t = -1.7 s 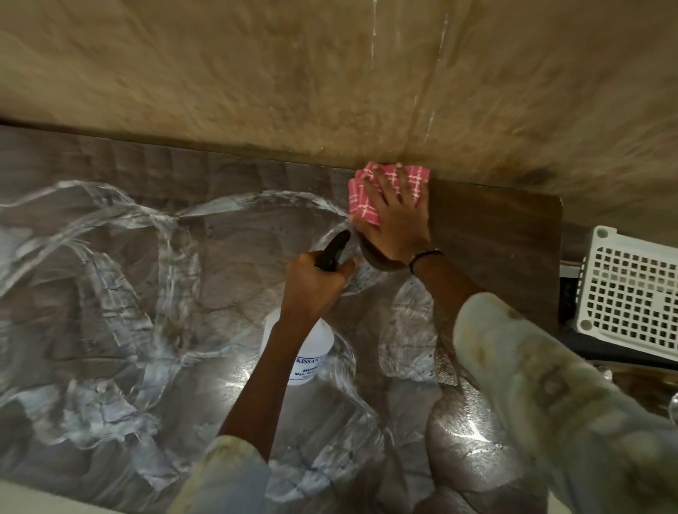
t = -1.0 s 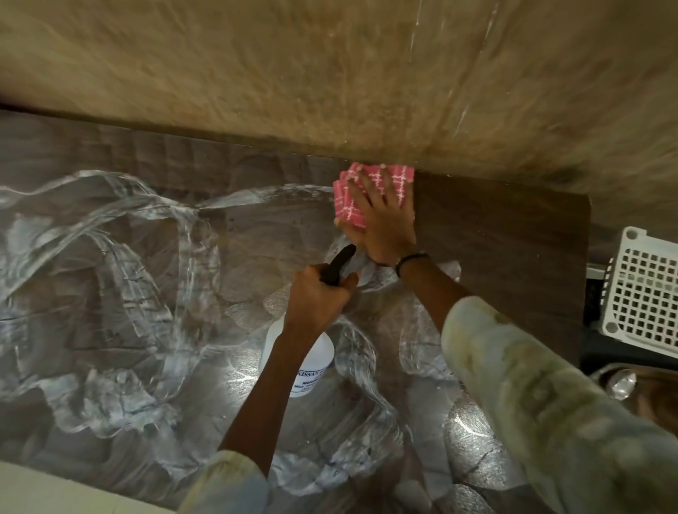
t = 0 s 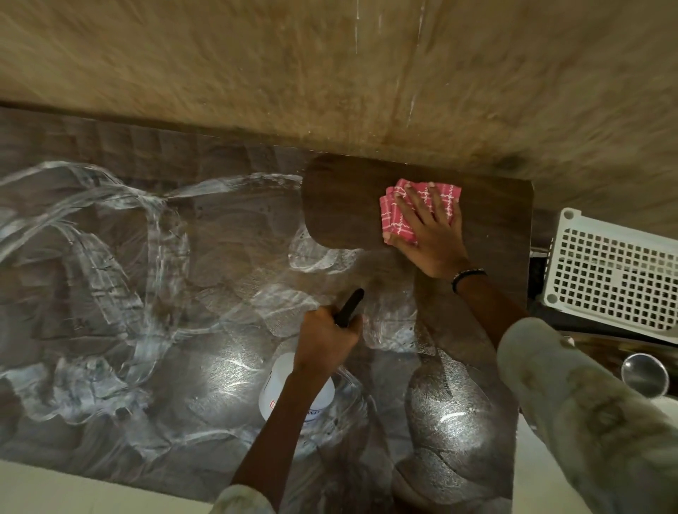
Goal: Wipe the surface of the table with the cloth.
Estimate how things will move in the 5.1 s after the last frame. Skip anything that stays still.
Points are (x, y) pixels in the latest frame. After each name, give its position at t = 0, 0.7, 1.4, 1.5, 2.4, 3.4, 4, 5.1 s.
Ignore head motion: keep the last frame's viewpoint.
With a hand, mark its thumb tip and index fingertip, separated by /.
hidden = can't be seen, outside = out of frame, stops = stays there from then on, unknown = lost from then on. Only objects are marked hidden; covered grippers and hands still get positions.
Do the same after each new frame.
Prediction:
pink checked cloth: (417, 210) (398, 235) (392, 243) (364, 252) (417, 291) (355, 354) (357, 362) (361, 415)
white spray bottle with black nozzle: (303, 382) (291, 393) (292, 413) (291, 416) (308, 492) outside outside outside
left hand: (359, 314)/(347, 329) (338, 316)/(325, 331) (342, 332)/(329, 349) (344, 338)/(330, 354) (375, 414)/(359, 431) (354, 437)/(340, 446) (359, 475)/(345, 484) outside
right hand: (387, 236)/(398, 198) (366, 262)/(378, 225) (361, 271)/(372, 233) (336, 282)/(345, 242) (391, 325)/(397, 276) (337, 395)/(332, 345) (337, 404)/(336, 355) (336, 457)/(338, 404)

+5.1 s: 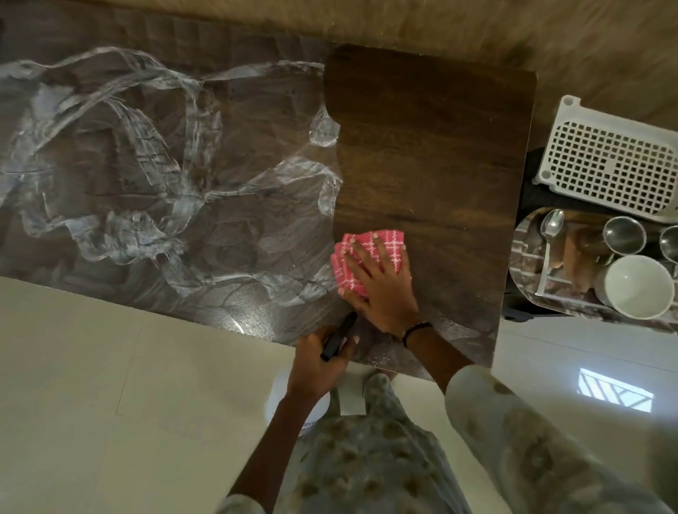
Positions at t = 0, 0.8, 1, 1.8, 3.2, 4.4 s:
pink checked cloth: (367, 260) (366, 306) (392, 287) (417, 327) (355, 306) (299, 294)
white spray bottle with black nozzle: (302, 394) (275, 400) (270, 410) (298, 454) (238, 419) (191, 404)
left hand: (353, 338)/(343, 349) (338, 343)/(328, 350) (334, 357)/(325, 361) (360, 389)/(346, 391) (290, 350)/(277, 362) (244, 336)/(228, 350)
right hand: (343, 290)/(347, 254) (346, 340)/(348, 301) (365, 311)/(376, 276) (391, 357)/(400, 317) (333, 339)/(339, 300) (281, 326)/(282, 289)

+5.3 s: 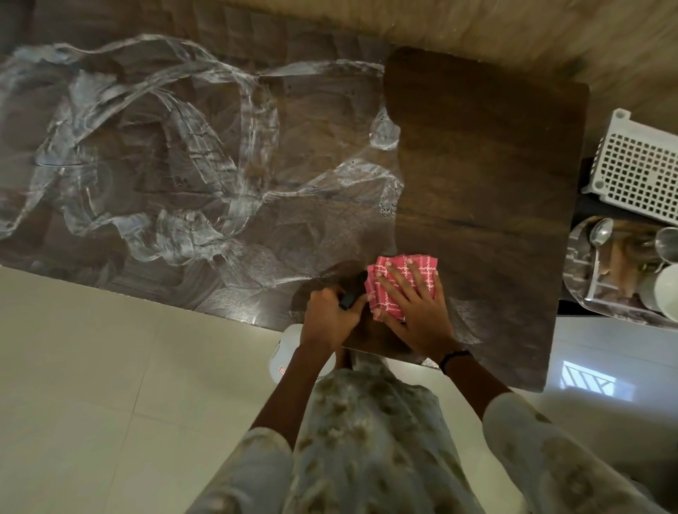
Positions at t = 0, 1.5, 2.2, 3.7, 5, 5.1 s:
pink checked cloth: (399, 284) (353, 235) (403, 221) (366, 135) (373, 78) (355, 84)
white spray bottle with black nozzle: (307, 352) (301, 306) (328, 270) (314, 235) (300, 155) (297, 151)
left hand: (370, 293)/(351, 304) (344, 248)/(337, 256) (371, 206)/(361, 209) (356, 178)/(342, 191) (351, 105)/(334, 111) (345, 102)/(329, 108)
right hand: (378, 311)/(383, 278) (341, 270)/(335, 240) (386, 252)/(385, 219) (344, 159)/(347, 129) (347, 103)/(353, 76) (334, 115)/(335, 88)

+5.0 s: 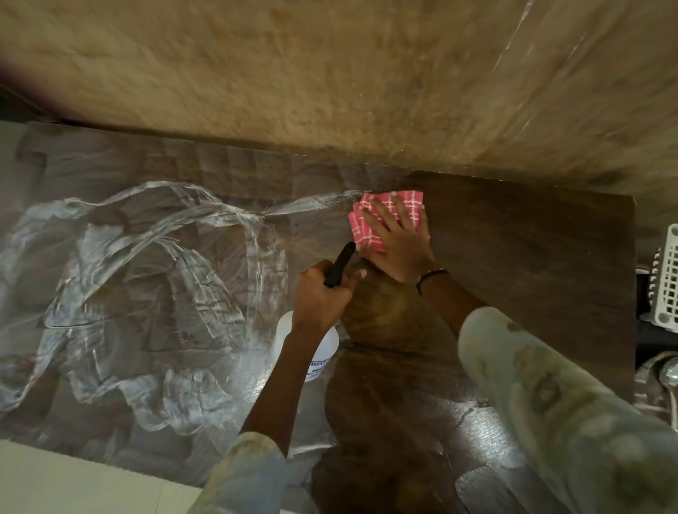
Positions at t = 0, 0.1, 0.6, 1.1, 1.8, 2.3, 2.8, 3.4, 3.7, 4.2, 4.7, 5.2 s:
pink checked cloth: (385, 218) (365, 226) (370, 186) (374, 175) (346, 198) (285, 171) (292, 168) (312, 192) (314, 195) (289, 214) (324, 225) (333, 268)
white spray bottle with black nozzle: (310, 338) (307, 335) (291, 312) (272, 301) (243, 288) (226, 300) (205, 308) (220, 341) (230, 353) (221, 359) (218, 366) (220, 394)
left hand: (363, 270)/(345, 284) (357, 267)/(340, 281) (341, 245)/(322, 259) (319, 235)/(302, 249) (293, 220)/(278, 219) (273, 233)/(259, 248) (251, 237)/(240, 240) (278, 279)/(265, 291) (292, 294)/(272, 310) (272, 290)/(250, 311) (269, 300)/(257, 318) (274, 324)/(263, 338)
right hand: (358, 250)/(363, 211) (345, 265)/(344, 226) (345, 216)/(351, 179) (349, 200)/(358, 166) (330, 232)/(330, 194) (264, 201)/(265, 163) (267, 194)/(275, 158) (294, 220)/(298, 184) (298, 224)/(299, 186) (266, 244)/(271, 208) (304, 253)/(309, 218) (318, 304)/(316, 262)

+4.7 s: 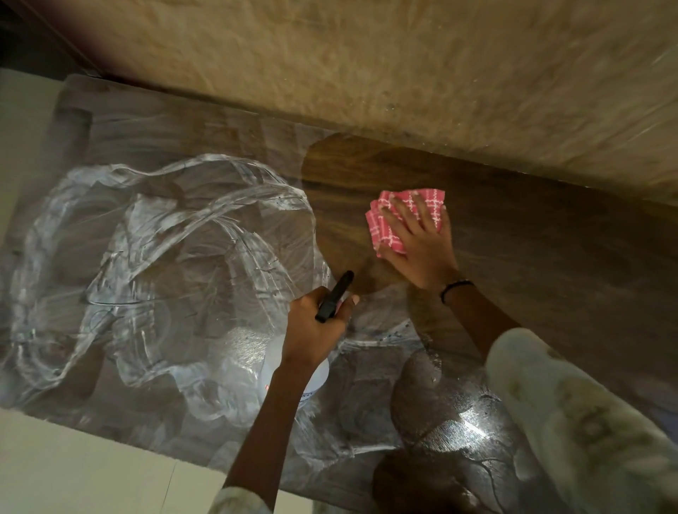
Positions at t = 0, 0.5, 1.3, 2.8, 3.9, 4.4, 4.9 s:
pink checked cloth: (404, 218) (411, 265) (433, 295) (349, 359) (392, 388) (377, 406) (387, 460)
white spray bottle with black nozzle: (299, 362) (301, 392) (319, 467) outside outside outside outside
left hand: (354, 295)/(337, 313) (358, 321)/(343, 335) (387, 404)/(374, 407) (360, 446)/(356, 456) outside outside outside
right hand: (380, 246)/(384, 209) (392, 301)/(390, 257) (411, 323)/(412, 281) (335, 409)/(327, 360) (375, 428)/(371, 376) (352, 443)/(355, 392) (372, 506)/(365, 454)

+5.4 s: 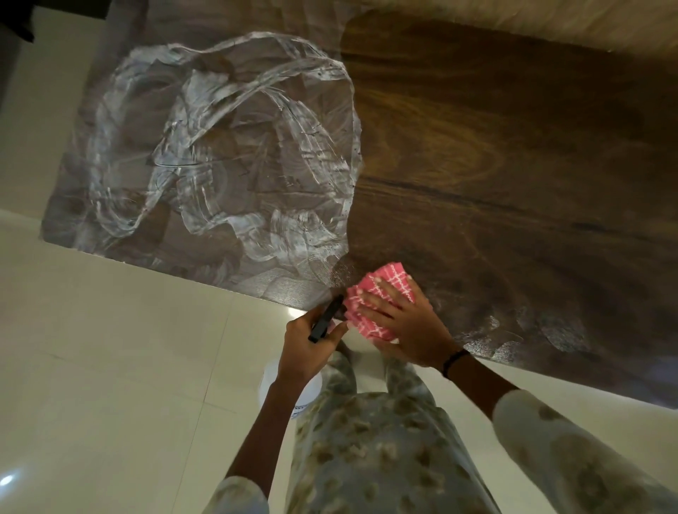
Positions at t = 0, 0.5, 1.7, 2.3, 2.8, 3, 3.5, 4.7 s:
pink checked cloth: (378, 299) (369, 257) (292, 249) (334, 242) (339, 238) (350, 200) (310, 219) (343, 188)
white spray bottle with black nozzle: (293, 382) (261, 393) (213, 362) (236, 317) (237, 296) (226, 291) (218, 278) (259, 210)
left hand: (347, 323)/(337, 326) (313, 331)/(294, 348) (262, 297)/(252, 304) (290, 257)/(282, 263) (302, 244)/(293, 241) (287, 237)/(273, 246) (273, 216)/(266, 224) (315, 155)/(305, 163)
right hand: (371, 337)/(359, 303) (350, 289)/(351, 253) (272, 281)/(271, 248) (315, 274)/(321, 239) (320, 269)/(323, 235) (330, 227)/(336, 194) (295, 253)/(295, 223) (322, 217)/(326, 184)

